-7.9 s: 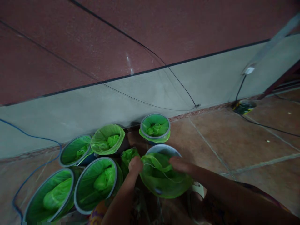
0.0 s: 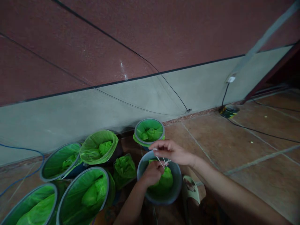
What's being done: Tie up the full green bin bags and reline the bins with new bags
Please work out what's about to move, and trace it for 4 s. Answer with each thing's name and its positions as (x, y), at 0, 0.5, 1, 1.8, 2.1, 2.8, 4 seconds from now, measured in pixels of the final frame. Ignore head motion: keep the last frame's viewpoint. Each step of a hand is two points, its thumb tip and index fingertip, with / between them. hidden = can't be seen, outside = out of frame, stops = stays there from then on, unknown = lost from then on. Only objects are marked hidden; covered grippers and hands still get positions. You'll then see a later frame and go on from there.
left hand: (164, 168)/(166, 173) (161, 158)/(162, 168) (156, 161)/(158, 161) (153, 159)/(156, 155) (151, 157)/(152, 160) (160, 162)/(159, 161) (156, 160)/(157, 157)
right hand: (154, 155)/(150, 152) (158, 155)/(156, 152) (168, 172)/(169, 176) (154, 157)/(154, 159) (165, 154)/(164, 157) (154, 157)/(160, 163) (160, 159)/(159, 162)

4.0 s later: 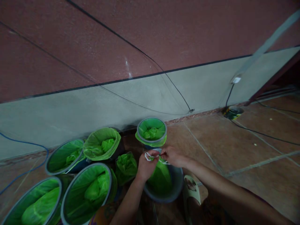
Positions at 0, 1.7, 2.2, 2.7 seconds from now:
left hand: (159, 157)/(160, 155) (164, 171)/(157, 152) (157, 162)/(158, 156) (162, 166)/(157, 149)
right hand: (163, 157)/(161, 160) (161, 160)/(158, 161) (158, 171)/(150, 150) (156, 153)/(155, 157)

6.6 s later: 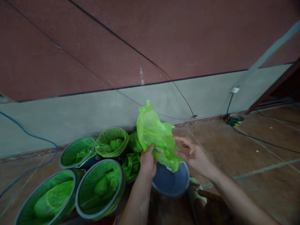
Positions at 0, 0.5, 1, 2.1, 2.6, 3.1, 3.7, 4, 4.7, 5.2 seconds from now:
green drawstring bin bag: (157, 137) (157, 150) (163, 149) (205, 159) (175, 149) (170, 146) (177, 141) (185, 144) (177, 148) (176, 147)
left hand: (154, 145)/(153, 142) (152, 152)/(154, 148) unknown
right hand: (175, 153)/(171, 140) (177, 176)/(178, 150) (215, 150)/(207, 141) (182, 161)/(173, 159) (194, 157)/(187, 152) (211, 146)/(203, 143) (222, 139)/(218, 137) (218, 137)/(213, 137) (205, 151)/(197, 137) (215, 144)/(209, 137)

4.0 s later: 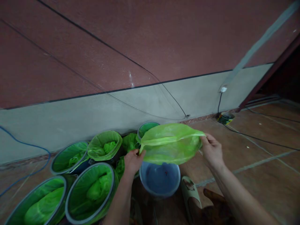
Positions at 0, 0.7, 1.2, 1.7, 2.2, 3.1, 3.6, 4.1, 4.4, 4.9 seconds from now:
green drawstring bin bag: (171, 144) (164, 147) (163, 147) (164, 145) (163, 144) (140, 201) outside outside outside outside
left hand: (144, 151)/(142, 157) (139, 151)/(140, 149) (126, 148)/(128, 150) (125, 148)/(127, 146) (118, 149)/(118, 144) (69, 193)/(72, 181) outside outside outside outside
right hand: (200, 135)/(197, 135) (189, 149)/(182, 136) (198, 142)/(193, 135) (197, 140)/(195, 140) (210, 140)/(206, 133) outside outside outside (144, 202)/(152, 182) (145, 214)/(145, 207)

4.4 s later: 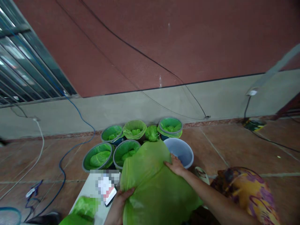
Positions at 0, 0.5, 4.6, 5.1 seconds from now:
green drawstring bin bag: (155, 186) (148, 188) (181, 143) (177, 148)
left hand: (134, 189)/(136, 183) (123, 194)/(121, 188) (185, 156)/(181, 149) (171, 146)/(171, 149)
right hand: (165, 162)/(170, 154) (166, 165)/(165, 164) (187, 144)/(186, 144) (186, 155)/(184, 156)

